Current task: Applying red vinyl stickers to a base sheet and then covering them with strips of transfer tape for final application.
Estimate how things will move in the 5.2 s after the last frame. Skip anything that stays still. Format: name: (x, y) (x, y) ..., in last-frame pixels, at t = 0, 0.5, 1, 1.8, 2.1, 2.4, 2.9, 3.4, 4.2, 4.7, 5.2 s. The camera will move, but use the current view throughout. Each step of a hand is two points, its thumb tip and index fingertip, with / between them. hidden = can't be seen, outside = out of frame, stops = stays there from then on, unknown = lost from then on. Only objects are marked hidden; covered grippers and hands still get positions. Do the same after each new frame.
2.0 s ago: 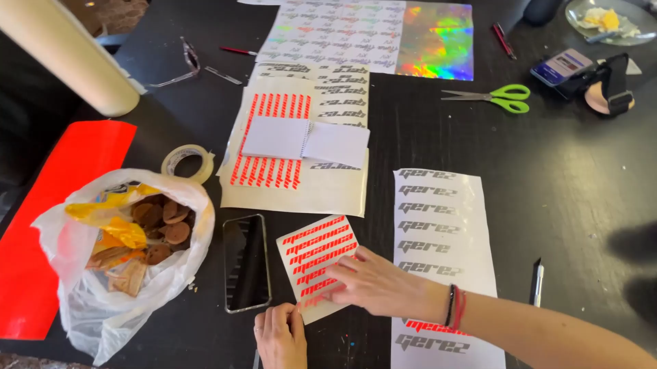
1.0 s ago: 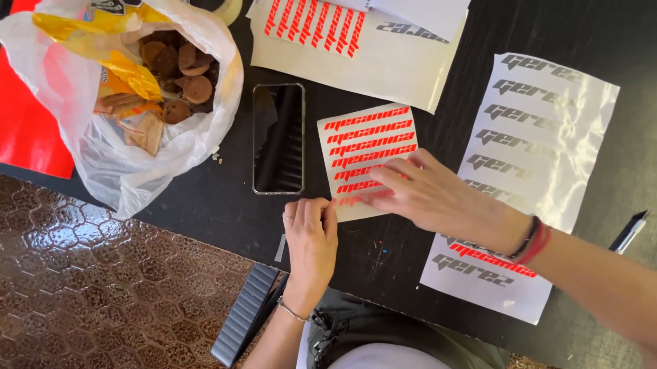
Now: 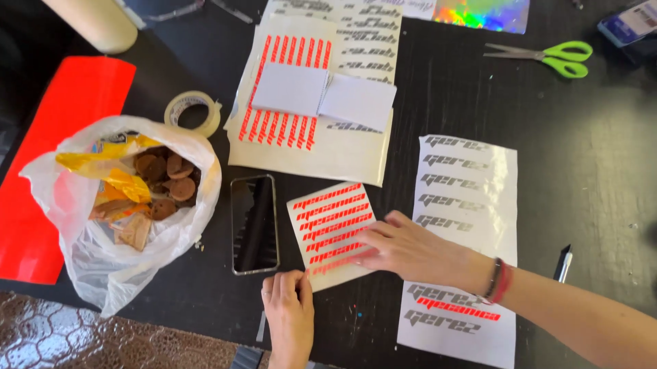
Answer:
transfer tape strip with red "mecanica" sticker: (341, 263) (331, 266) (316, 269) (339, 263) (335, 265) (336, 266) (336, 266) (341, 264) (348, 262) stops
right hand: (378, 248)/(354, 259) (365, 253)/(333, 267) (342, 259)/(319, 276) (388, 266)/(367, 273) (371, 276)/(366, 272) (370, 272)/(360, 271) (370, 271)/(361, 272) (389, 260)/(378, 265) (409, 257)/(392, 258) stops

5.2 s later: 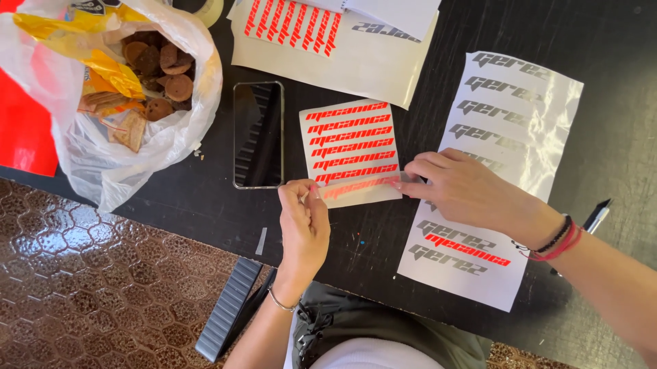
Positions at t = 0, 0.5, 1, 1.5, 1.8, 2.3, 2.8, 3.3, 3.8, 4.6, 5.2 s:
transfer tape strip with red "mecanica" sticker: (359, 187) (356, 187) (386, 199) (397, 205) (400, 205) (472, 239) (460, 245) (484, 254) (468, 294) (474, 283) (474, 280)
left hand: (314, 194)/(314, 200) (308, 190)/(309, 193) (376, 215)/(364, 221) (387, 221)/(372, 231) (357, 227)/(351, 236) (419, 215)/(402, 218) (409, 224)/(410, 222) (424, 233)/(411, 235) (412, 270)/(402, 275) (425, 255)/(425, 253) (426, 253)/(414, 264)
right hand: (425, 189)/(408, 191) (442, 188)/(408, 190) (445, 186)/(408, 189) (417, 178)/(418, 177) (437, 186)/(436, 191) (542, 253)/(532, 263) (519, 256)/(506, 258) (552, 265)/(548, 276) (531, 306)/(534, 314) (532, 292)/(543, 304) (527, 289)/(540, 304)

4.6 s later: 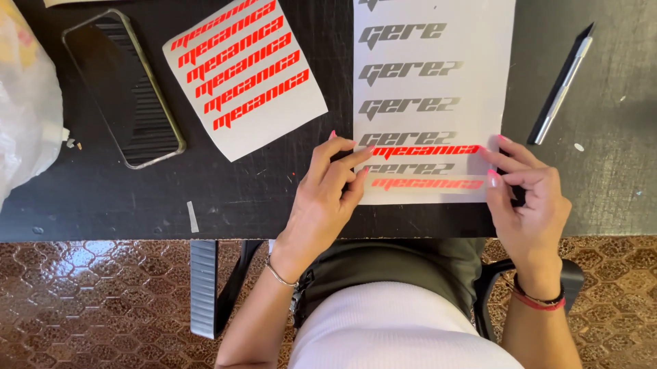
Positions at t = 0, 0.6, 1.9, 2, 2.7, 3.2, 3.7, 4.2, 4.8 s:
left hand: (362, 170)/(360, 169) (363, 168)/(351, 185) (362, 165)/(351, 183) (362, 165)/(351, 183) (360, 167)/(349, 184) (359, 166)/(349, 188) stops
right hand: (497, 173)/(510, 182) (493, 170)/(508, 183) (486, 169)/(499, 180) stops

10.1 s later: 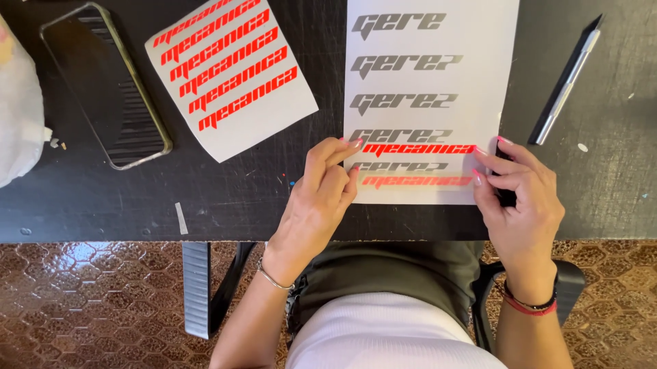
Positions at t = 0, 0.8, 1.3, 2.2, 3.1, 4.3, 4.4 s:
right hand: (484, 172)/(493, 185) (483, 173)/(492, 185) (489, 173)/(500, 185) (483, 174)/(495, 185) (483, 171)/(494, 180) (487, 182)/(505, 167) (414, 204)/(421, 185)

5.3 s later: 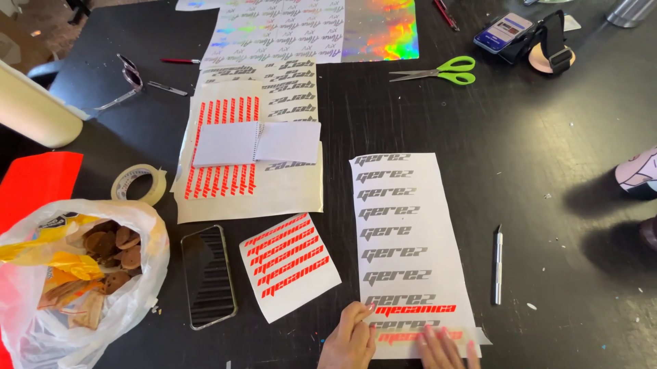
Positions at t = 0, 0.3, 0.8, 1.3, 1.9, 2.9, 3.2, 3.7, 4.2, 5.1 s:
transfer tape strip with red "mecanica" sticker: (421, 336) (424, 336) (420, 336) (423, 336) (421, 335) (422, 333) (417, 331) (417, 330) (429, 334) (434, 332)
left hand: (373, 329)/(365, 342) (372, 330)/(367, 335) (372, 328)/(364, 341) (372, 329)/(363, 340) (370, 323)/(363, 335) (373, 332)/(361, 344) (381, 343)/(373, 343) (394, 358)/(388, 352) outside/(379, 332) outside/(381, 329)
right hand: outside/(419, 334) (379, 339)/(386, 320) (443, 355)/(452, 326) (390, 365)/(409, 326) (378, 359)/(373, 322) (414, 357)/(408, 346) (399, 347)/(393, 341) (405, 354)/(385, 345) outside/(389, 347) (412, 360)/(385, 344)

